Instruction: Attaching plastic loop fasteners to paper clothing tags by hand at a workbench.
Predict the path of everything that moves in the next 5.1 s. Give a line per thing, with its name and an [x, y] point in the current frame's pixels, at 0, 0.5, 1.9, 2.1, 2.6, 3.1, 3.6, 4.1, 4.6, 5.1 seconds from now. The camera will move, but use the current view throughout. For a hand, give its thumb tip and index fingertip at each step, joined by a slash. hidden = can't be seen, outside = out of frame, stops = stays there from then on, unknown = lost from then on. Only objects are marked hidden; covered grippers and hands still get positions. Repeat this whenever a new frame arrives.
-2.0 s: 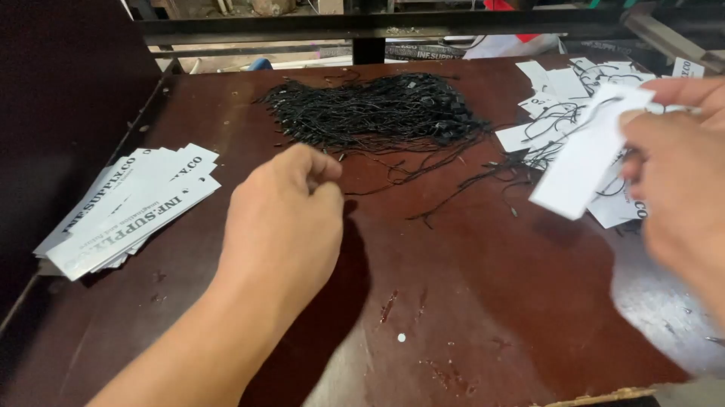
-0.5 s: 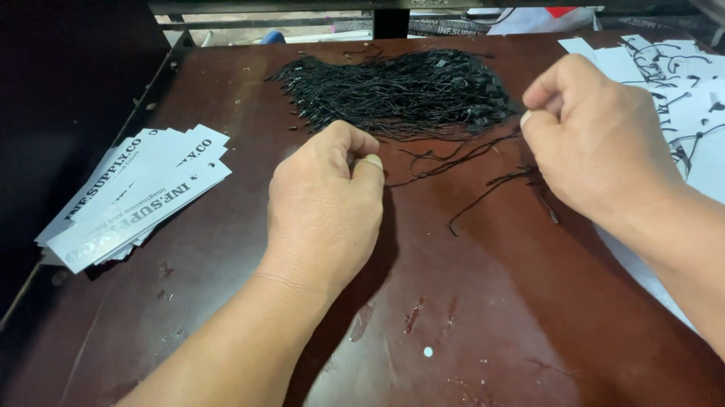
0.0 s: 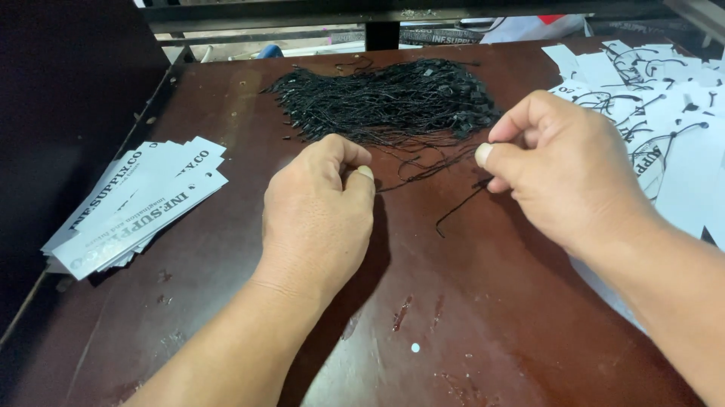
white paper clothing tag: [141, 220] [141, 220] [141, 220] [141, 220] [141, 220] [141, 220] [141, 220] [158, 222] [166, 146] [410, 248]
black string loop fastener: [453, 161] [437, 166] [465, 133] [452, 154] [453, 206] [445, 211] [410, 177] [415, 181] [412, 182] [425, 179]
left hand: [355, 171]/[370, 170] [399, 182]/[412, 149] [355, 137]/[365, 151] [345, 152]/[364, 152] [445, 195]/[457, 171] [424, 193]/[439, 167] [401, 152]/[418, 151] [186, 196]/[163, 178] [170, 105]/[159, 121] [396, 174]/[395, 173]
right hand: [484, 152]/[493, 153] [474, 164]/[474, 162] [576, 136]/[574, 121] [558, 163]/[540, 145] [462, 218]/[453, 195] [459, 219]/[442, 208] [400, 192]/[404, 183] [425, 185]/[425, 202] [423, 186]/[423, 203] [432, 180]/[431, 193]

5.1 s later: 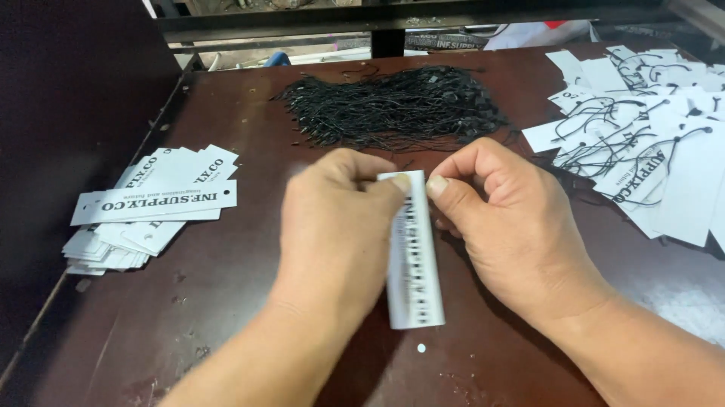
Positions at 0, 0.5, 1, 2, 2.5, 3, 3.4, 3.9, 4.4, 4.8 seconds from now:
white paper clothing tag: [415, 251] [446, 243] [441, 243] [457, 229] [586, 183] hidden hidden hidden hidden hidden
black string loop fastener: [429, 184] [442, 176] [442, 178] [418, 176] [512, 143] hidden hidden hidden hidden hidden
black string loop fastener: hidden hidden hidden hidden hidden [466, 158] [466, 158] [457, 156] [461, 146] [471, 144]
left hand: [401, 180]/[400, 179] [435, 175]/[449, 175] [434, 173]/[448, 190] [379, 165]/[380, 185] [335, 203]/[336, 226] [391, 179]/[383, 182] [386, 177]/[385, 188] [376, 185]/[387, 185] [432, 167]/[416, 111] [439, 178]/[438, 182]
right hand: [437, 185]/[436, 198] [443, 175]/[450, 190] [444, 177]/[448, 194] [449, 194]/[428, 196] [594, 133]/[597, 128] unknown

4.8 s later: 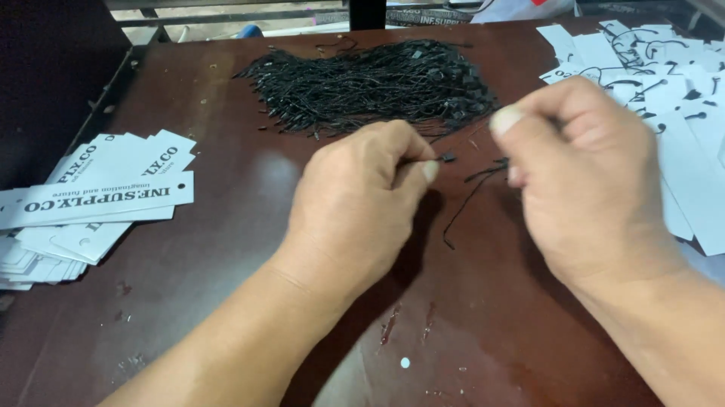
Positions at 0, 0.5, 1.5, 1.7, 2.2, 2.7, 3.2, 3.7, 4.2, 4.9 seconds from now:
white paper clothing tag: [96, 199] [96, 199] [96, 199] [96, 199] [149, 194] [145, 197] [218, 144] [158, 135] [303, 230] [407, 245]
black string loop fastener: [462, 129] [454, 131] [388, 206] [375, 216] [393, 209] [387, 216] [398, 206] [398, 207] [420, 187] [444, 169]
left hand: [424, 167]/[423, 171] [304, 139]/[311, 152] [383, 192]/[391, 163] [357, 189]/[369, 173] [170, 194]/[154, 177] [166, 201]/[148, 187] [229, 109]/[198, 147] [164, 101]/[149, 122] [293, 176]/[317, 159] [407, 181]/[413, 195]
right hand: [507, 123]/[508, 135] [590, 129]/[595, 141] [388, 211]/[388, 223] [391, 220]/[393, 238] [414, 210]/[415, 234] [411, 213]/[414, 237] [417, 206]/[419, 229] [418, 206]/[420, 229] [436, 190]/[431, 207] [456, 174]/[451, 187]

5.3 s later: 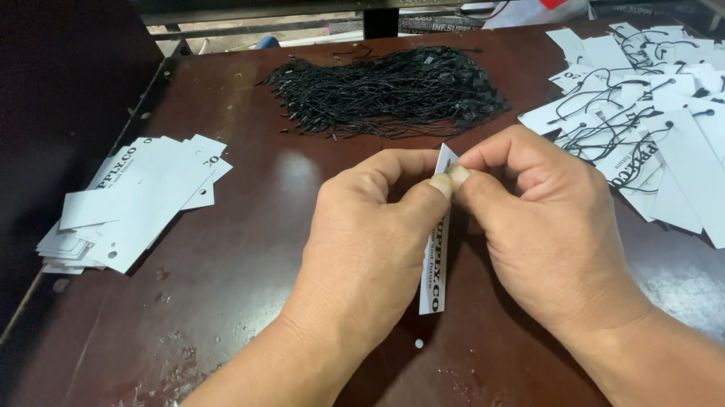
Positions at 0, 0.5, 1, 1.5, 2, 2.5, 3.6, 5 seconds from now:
white paper clothing tag: [436, 230] [442, 240] [453, 239] [452, 241] [449, 258] [454, 268] [469, 250] [456, 270]
black string loop fastener: [451, 167] [450, 168] [451, 175] [448, 178] [443, 190] [454, 180] [456, 177] [467, 187]
left hand: [446, 179]/[460, 175] [435, 168]/[452, 178] [447, 181]/[453, 180] [436, 190]/[451, 176] [431, 193]/[442, 192] [445, 194]/[463, 184] [452, 188]/[463, 183] [452, 198]/[468, 194]
right hand: [459, 178]/[454, 188] [450, 174]/[457, 193] [460, 182]/[453, 191] [458, 181]/[461, 193] [459, 199]/[454, 206] [461, 183]/[458, 196] [462, 178]/[461, 186] [463, 191]/[462, 211]

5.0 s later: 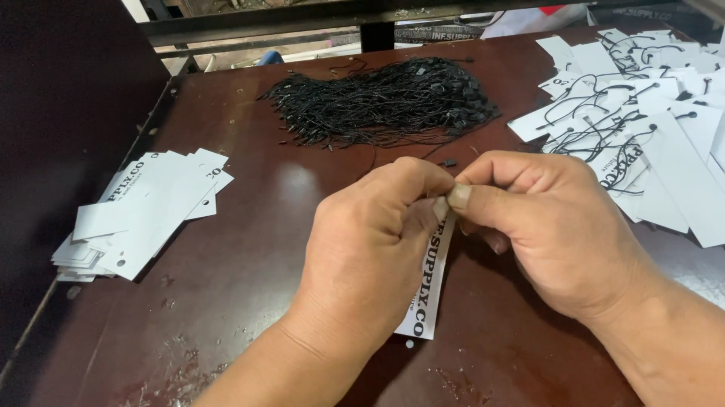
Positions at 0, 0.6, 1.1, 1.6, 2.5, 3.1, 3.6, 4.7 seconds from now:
white paper clothing tag: [428, 269] [425, 270] [418, 277] [451, 263] [448, 263] [464, 232] [505, 185] hidden
black string loop fastener: [451, 192] [433, 196] [430, 202] [441, 196] [444, 188] [419, 177] [386, 158] hidden
left hand: [436, 203]/[451, 199] [421, 203]/[423, 218] [422, 210]/[420, 220] [439, 214]/[435, 183] [434, 194]/[445, 199] [373, 177]/[385, 189] [244, 187]/[262, 199] [413, 205]/[382, 193]
right hand: [449, 196]/[449, 215] [431, 204]/[431, 199] [439, 206]/[438, 214] [457, 192]/[461, 206] [458, 189]/[458, 212] [461, 191]/[448, 194] [525, 145]/[532, 161] [509, 143]/[495, 141]

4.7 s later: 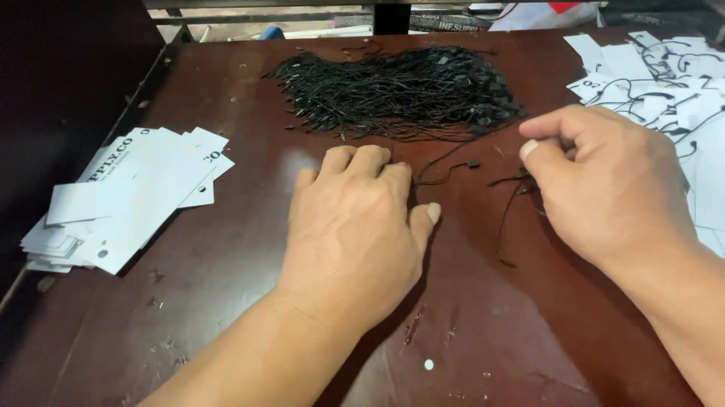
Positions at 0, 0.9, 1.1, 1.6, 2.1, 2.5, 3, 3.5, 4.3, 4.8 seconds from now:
white paper clothing tag: [147, 203] [147, 203] [147, 203] [147, 203] [147, 203] [147, 203] [147, 203] [147, 203] [159, 206] [455, 240]
black string loop fastener: [444, 177] [434, 198] [439, 190] [491, 175] [604, 165] [549, 170] [529, 210] [529, 225] [547, 228] [619, 254]
left hand: [431, 208]/[397, 193] [390, 196]/[379, 199] [389, 195]/[379, 199] [453, 188]/[472, 113] [456, 166]/[448, 183] [370, 157]/[389, 162] [481, 180]/[477, 150] [453, 184]/[442, 137] [135, 227]/[112, 246] [383, 223]/[417, 203]
right hand: [537, 146]/[519, 143] [467, 188]/[469, 189] [472, 184]/[469, 181] [504, 155]/[498, 150] [658, 145]/[645, 130] [656, 183]/[631, 162] [477, 205]/[460, 173] [485, 214]/[491, 236] [510, 209]/[511, 233] [541, 204]/[541, 220]

